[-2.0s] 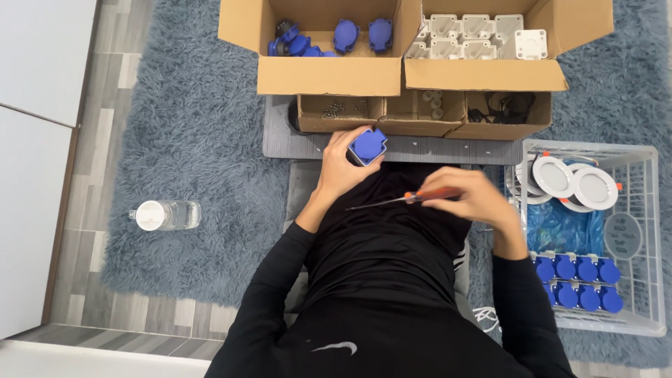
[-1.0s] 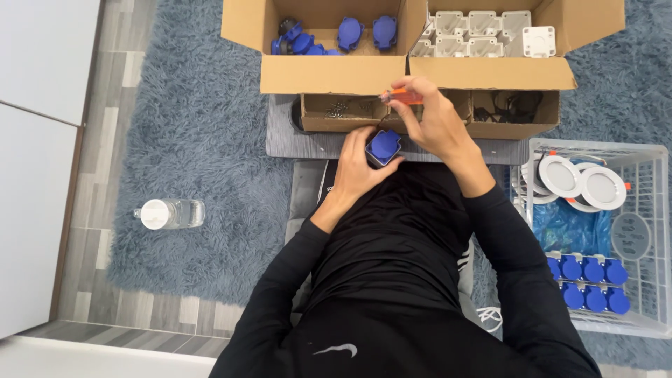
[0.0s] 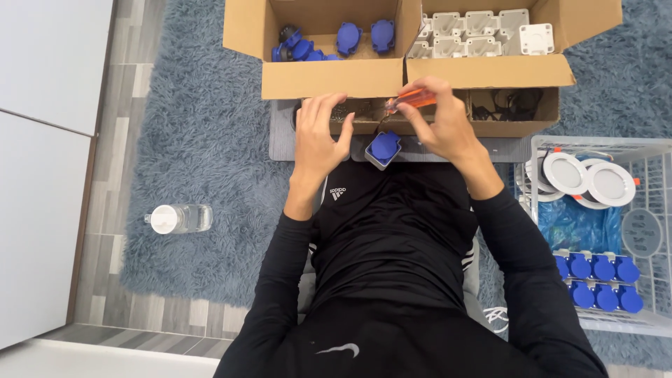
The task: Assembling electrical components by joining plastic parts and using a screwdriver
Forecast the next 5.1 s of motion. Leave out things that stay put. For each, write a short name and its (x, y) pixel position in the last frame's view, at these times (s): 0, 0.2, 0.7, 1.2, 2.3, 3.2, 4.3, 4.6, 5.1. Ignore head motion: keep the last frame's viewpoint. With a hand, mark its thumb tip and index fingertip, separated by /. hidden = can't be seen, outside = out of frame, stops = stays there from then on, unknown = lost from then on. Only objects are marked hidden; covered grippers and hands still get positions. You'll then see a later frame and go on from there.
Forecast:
orange-handled screwdriver: (397, 103) (414, 95) (436, 91) (448, 92) (451, 100) (429, 107) (415, 105) stops
small metal screw: hidden (347, 108) (345, 106) (348, 109) (399, 146) hidden hidden hidden hidden
left hand: (352, 114)/(347, 95) (356, 121)/(346, 97) (348, 113)/(346, 101) (348, 116)/(346, 105) (394, 172)/(393, 139) (396, 173)/(392, 140) (394, 162)/(392, 138) stops
right hand: (398, 105)/(416, 84) (424, 93)/(449, 69) (458, 83)/(490, 64) (471, 85)/(508, 62) (457, 89)/(484, 44) (436, 104)/(443, 55) (406, 110)/(410, 61) (408, 110)/(408, 69) (402, 106)/(411, 66)

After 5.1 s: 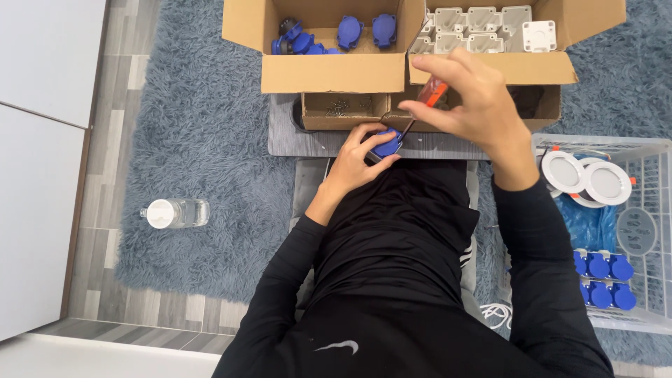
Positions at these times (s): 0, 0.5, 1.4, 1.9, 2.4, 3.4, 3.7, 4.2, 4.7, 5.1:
right hand: (407, 101)/(417, 60) (425, 121)/(407, 74) (423, 117)/(414, 62) (426, 109)/(411, 63) (408, 98)/(415, 62) (401, 96)/(415, 57) (435, 116)/(412, 64) (411, 95)/(421, 58) (431, 115)/(413, 62) (406, 97)/(416, 59)

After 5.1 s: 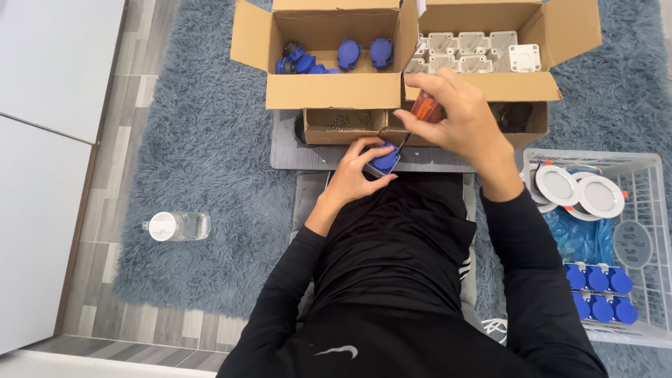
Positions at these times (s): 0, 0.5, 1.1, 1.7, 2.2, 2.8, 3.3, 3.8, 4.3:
orange-handled screwdriver: (419, 113) (415, 121) (412, 116) (415, 115) (414, 127) (415, 115) (414, 117) (416, 123) (415, 117)
right hand: (401, 112)/(409, 78) (422, 128)/(403, 80) (405, 124)/(397, 82) (402, 120)/(402, 83) (426, 130)/(397, 91) (396, 110)/(400, 81) (406, 125)/(401, 85) (418, 127)/(400, 85) (394, 114)/(403, 82)

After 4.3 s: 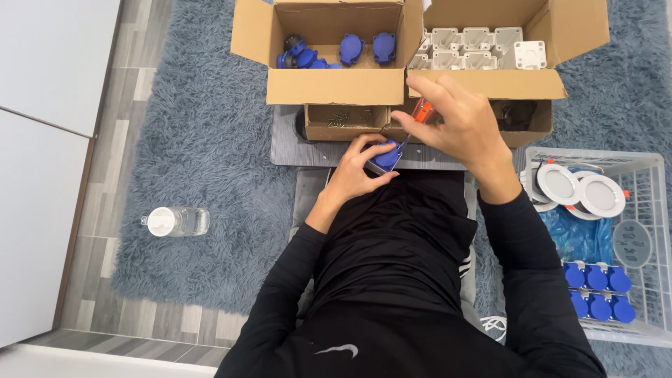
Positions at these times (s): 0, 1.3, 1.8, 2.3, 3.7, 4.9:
orange-handled screwdriver: (419, 114) (401, 98) (394, 105) (399, 109) (425, 96) (452, 89)
left hand: (394, 175)/(394, 146) (397, 174)/(396, 145) (389, 154)/(384, 128) (351, 121)/(343, 102) (343, 123)/(347, 116) (342, 125)/(333, 119)
right hand: (397, 111)/(407, 78) (410, 98)/(426, 70) (395, 106)/(406, 81) (404, 104)/(415, 78) (449, 90)/(481, 61) (483, 79)/(523, 54)

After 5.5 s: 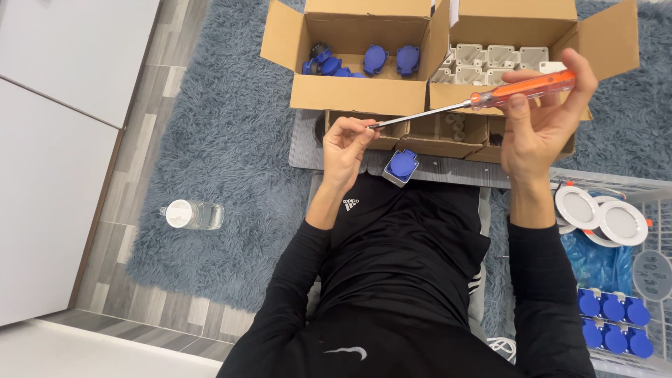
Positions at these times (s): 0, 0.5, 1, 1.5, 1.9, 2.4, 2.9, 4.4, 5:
orange-handled screwdriver: (483, 100) (510, 126) (473, 132) (454, 134) (452, 132) (447, 141) (452, 131) (448, 135) (449, 144)
small metal screw: (372, 127) (436, 191) (418, 165) (418, 167) (419, 170) stops
left hand: (370, 136)/(362, 131) (393, 188)/(404, 157) (409, 183)/(413, 161) (414, 181)/(410, 161) stops
right hand: (510, 94)/(569, 55) (527, 102)/(576, 59) (485, 117)/(525, 87) (463, 134)/(486, 95) (442, 133)/(468, 93) (464, 148)/(451, 102) (435, 131)/(457, 87) (443, 140)/(446, 96) (460, 153)/(443, 108)

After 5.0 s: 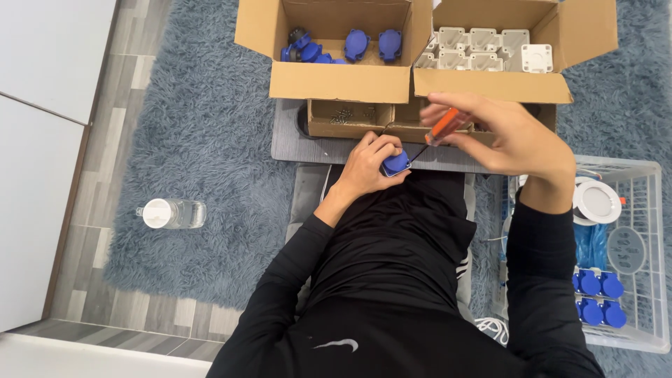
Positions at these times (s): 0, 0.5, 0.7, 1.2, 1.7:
right hand: (447, 143)/(430, 98) (425, 121)/(432, 80) (452, 142)/(432, 89) (414, 115)/(428, 81) (432, 138)/(420, 94)

